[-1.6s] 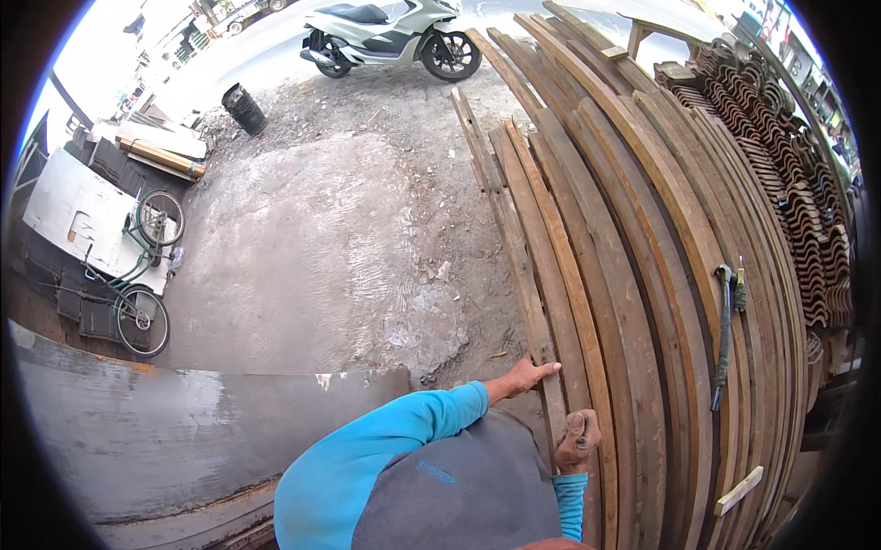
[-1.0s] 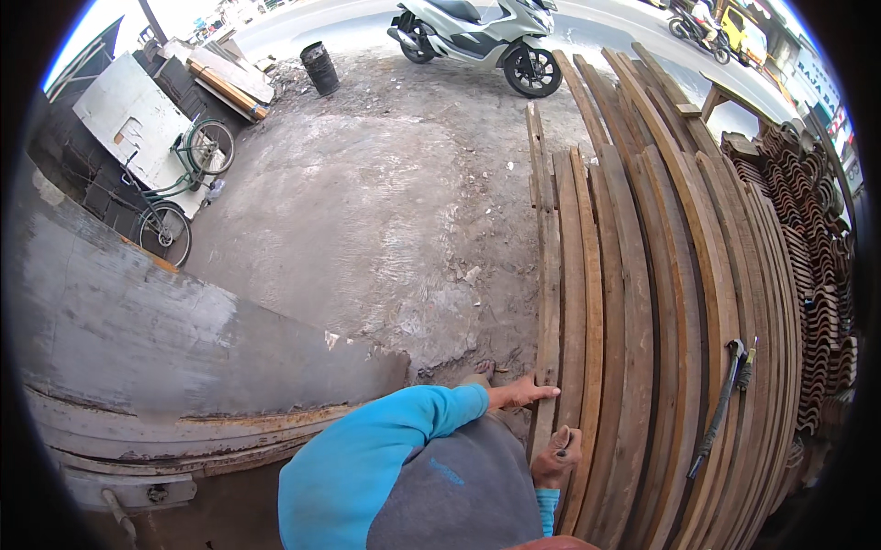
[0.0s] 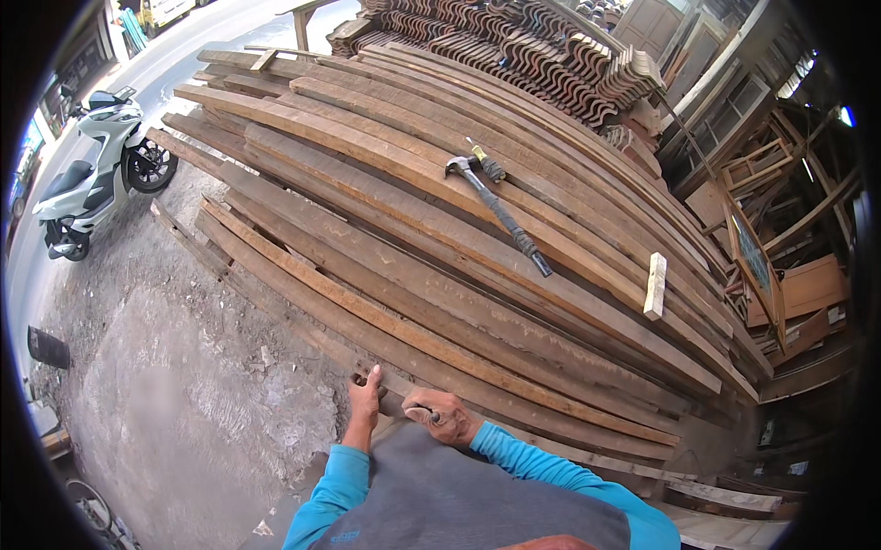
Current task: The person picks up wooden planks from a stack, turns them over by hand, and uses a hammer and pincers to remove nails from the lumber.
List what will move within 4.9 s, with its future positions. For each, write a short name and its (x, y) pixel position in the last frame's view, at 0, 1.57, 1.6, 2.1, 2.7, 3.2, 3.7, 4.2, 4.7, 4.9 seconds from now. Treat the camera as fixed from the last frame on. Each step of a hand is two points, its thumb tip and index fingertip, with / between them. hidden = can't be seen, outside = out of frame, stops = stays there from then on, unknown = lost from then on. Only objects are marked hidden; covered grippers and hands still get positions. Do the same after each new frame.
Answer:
long weathered wooden plank with a split end: (392, 384) (357, 342) (357, 342) (403, 385) (400, 386) (348, 363) (324, 351) (326, 352) (333, 356) (333, 357)
dark metal pincers: (424, 410) (381, 369) (395, 372) (524, 422) (482, 381) (321, 311) (273, 295) (261, 297) (252, 295) (246, 290)
left hand: (372, 370)/(363, 371) (344, 368)/(339, 357) (342, 371)/(336, 362) (373, 379)/(348, 375) (390, 397)/(367, 391) (336, 358)/(320, 363) (332, 344)/(309, 344) (333, 336)/(311, 339) (339, 331)/(315, 339) (337, 330)/(313, 338)
right hand: (406, 410)/(406, 404) (379, 380)/(388, 378) (390, 374)/(402, 374) (520, 409)/(512, 412) (506, 368)/(482, 357) (331, 296)/(319, 281) (277, 283)/(267, 264) (251, 283)/(249, 282) (227, 290)/(241, 298) (218, 289)/(237, 296)

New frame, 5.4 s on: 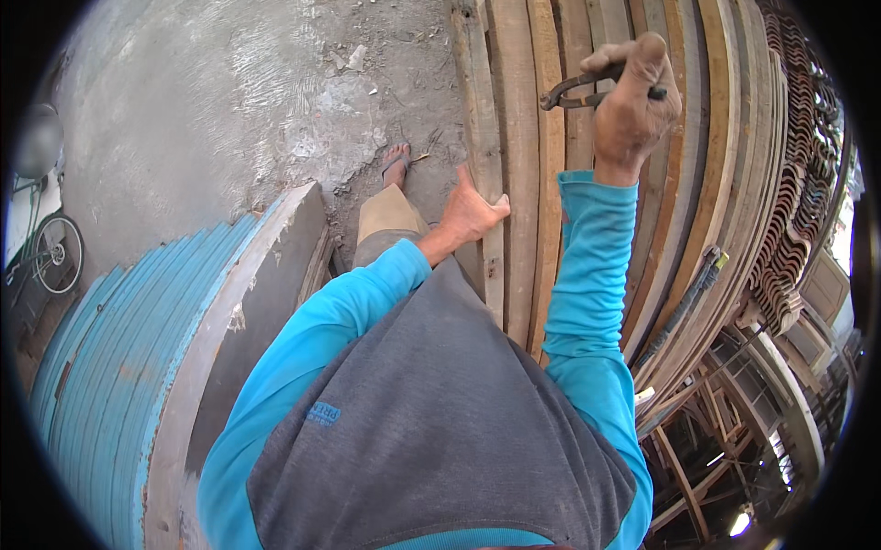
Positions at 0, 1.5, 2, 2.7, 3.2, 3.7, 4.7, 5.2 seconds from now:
long weathered wooden plank with a split end: (491, 227) (486, 269) (488, 284) (490, 287) (491, 289) (493, 291) (492, 288) (498, 303)
claw hammer with a dark wrapped handle: (684, 302) (682, 293) (561, 399) (481, 379) (475, 371) (496, 361) (501, 217) (490, 225)
dark metal pincers: (595, 88) (517, 257) stops
left hand: (507, 197)/(475, 167) (493, 150)/(483, 148) (489, 149)/(483, 145) (496, 153)/(486, 145) (499, 153)/(487, 148) (499, 160)/(487, 157) (498, 204)/(489, 186) (493, 202)/(483, 204)
right hand: (657, 61)/(615, 70) (668, 299)/(685, 300) (535, 402)/(535, 393) (455, 385)/(459, 388) (457, 374)/(458, 377) (475, 374)/(480, 374) (485, 255)/(488, 258) (468, 263)/(472, 263)

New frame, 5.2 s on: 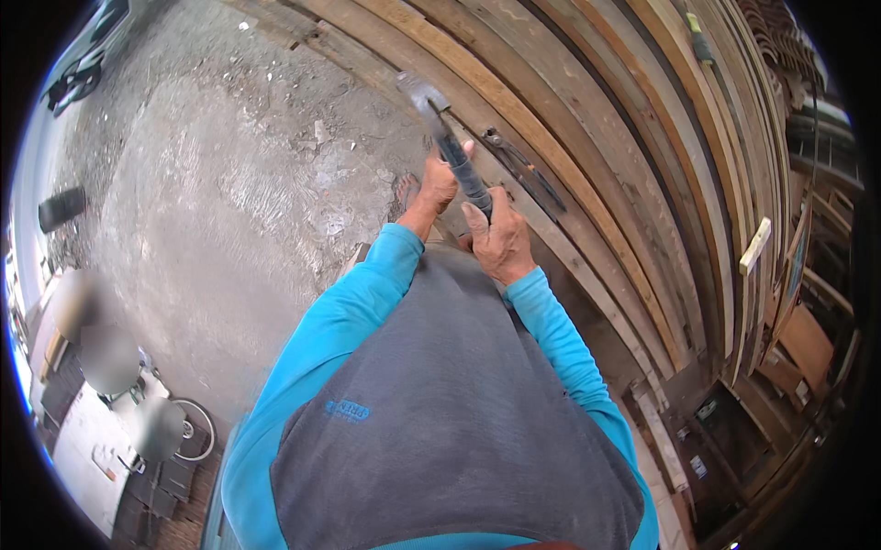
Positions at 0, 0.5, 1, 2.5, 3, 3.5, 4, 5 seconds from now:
long weathered wooden plank with a split end: (530, 220) (513, 206) (508, 197) (505, 205) (506, 205) (508, 207) (512, 207) (553, 239)
claw hammer with a dark wrapped handle: (456, 157) (499, 245) (602, 325) (587, 335) (588, 339) (597, 344) (582, 326) (656, 421)
left hand: (468, 144)/(468, 153) (439, 124)/(443, 122) (432, 115)/(433, 114) (427, 115)/(434, 117) (428, 115)/(435, 115) (433, 115)/(439, 118) (433, 115)/(443, 121) (512, 203)/(480, 189)
right hand: (464, 201)/(480, 202) (512, 280)/(521, 275) (584, 334)/(577, 338) (575, 348)/(573, 356) (576, 347)/(567, 352) (580, 348)/(569, 356) (568, 334)/(557, 342) (647, 416)/(641, 416)

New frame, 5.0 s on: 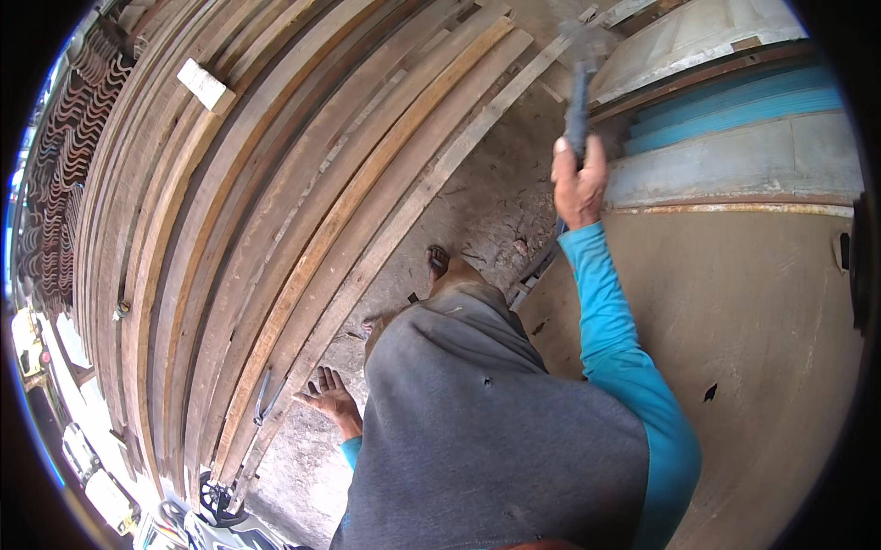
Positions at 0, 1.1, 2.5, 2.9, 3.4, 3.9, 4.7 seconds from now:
long weathered wooden plank with a split end: (351, 289) (363, 276) (411, 206) (408, 207) (407, 209) (414, 203) (422, 201)
claw hammer with a dark wrapped handle: (577, 110) (558, 109) (623, 39) (620, 36) (662, 16) (674, 3) (609, 54)
left hand: (293, 395)/(309, 382) (295, 377)/(302, 368) (347, 272)/(354, 259) (347, 273)/(353, 263) (347, 277)/(353, 266) (352, 274)/(357, 263) (359, 265)/(356, 264)
right hand: (560, 143)/(565, 148) (542, 111)/(559, 115) (611, 49)/(615, 60) (612, 50)/(618, 59) (638, 27)/(635, 35) (654, 10)/(646, 18) (600, 64)/(604, 80)

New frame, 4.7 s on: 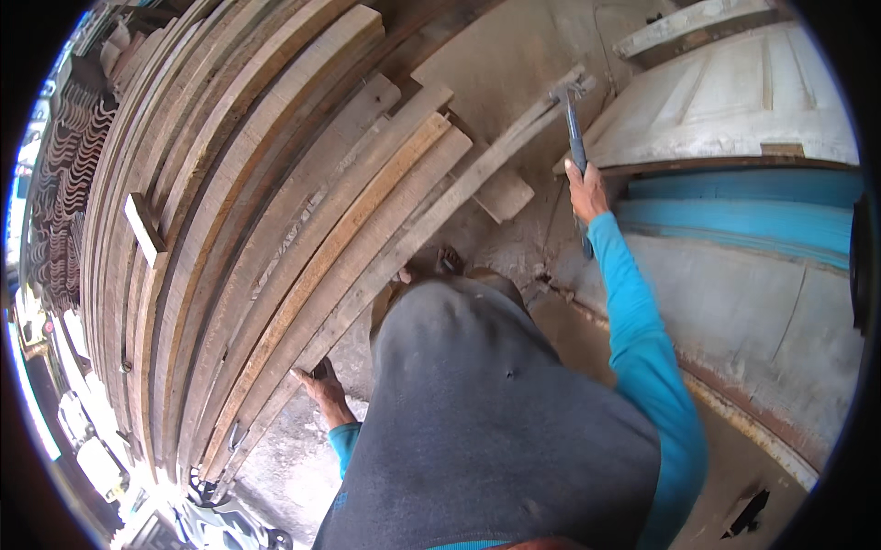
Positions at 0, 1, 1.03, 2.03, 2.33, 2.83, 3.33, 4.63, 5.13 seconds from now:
long weathered wooden plank with a split end: (350, 311) (342, 324) (342, 322) (311, 368) (311, 368) (311, 368) (311, 368) (311, 368) (294, 393)
claw hammer with a dark wrapped handle: (577, 151) (424, 196) (414, 207) (362, 271) (370, 274) (232, 347) (232, 357) stops
dark metal pincers: (235, 436) (235, 436) (235, 436) (235, 436) (235, 436) (243, 430) (231, 441) (208, 421) (195, 396)
left hand: (292, 369)/(298, 355) (302, 360)/(318, 345) (302, 357)/(319, 343) (294, 414)/(306, 401) (267, 444)/(276, 440) (242, 432)/(234, 430) (231, 442)/(230, 441) (243, 466)/(249, 458) (243, 462)/(245, 440)
right hand: (566, 159)/(572, 174) (429, 228)/(447, 222) (419, 237)/(438, 230) (376, 294)/(388, 278) (389, 300)/(398, 283) (253, 352)/(248, 340) (233, 422)/(212, 412) (210, 421)/(209, 413) (208, 390)/(195, 392)

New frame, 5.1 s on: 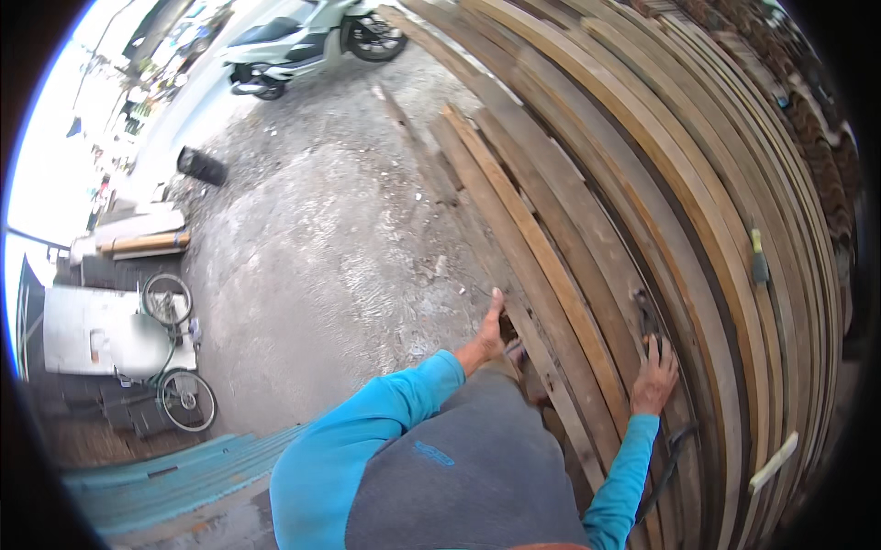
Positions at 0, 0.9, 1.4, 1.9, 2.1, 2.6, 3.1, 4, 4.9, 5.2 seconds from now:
long weathered wooden plank with a split end: (520, 323) (530, 380) (534, 393) (506, 348) (510, 347) (521, 350) (539, 351) (535, 344) (521, 314) (500, 285)
claw hammer with a dark wrapped handle: (666, 470) (666, 470) (666, 470) (666, 470) (666, 470) (666, 470) (666, 470) (674, 446) (605, 360) (596, 320)
left hand: (493, 287)/(520, 292) (476, 267)/(512, 273) (470, 254)/(499, 263) (491, 280)/(488, 281) (505, 298)/(495, 299) (509, 292)/(502, 302) (526, 287)/(506, 285) (520, 297)/(513, 304) (524, 326)/(533, 324) (482, 308)/(482, 303)
right hand: (645, 359)/(656, 337) (576, 516)/(563, 507) (598, 533)/(602, 513) (604, 523)/(602, 513) (612, 526)/(606, 522) (617, 522)/(613, 517) (622, 516)/(616, 512) (658, 470)/(669, 470) (589, 385)/(591, 395) (581, 347)/(587, 355)

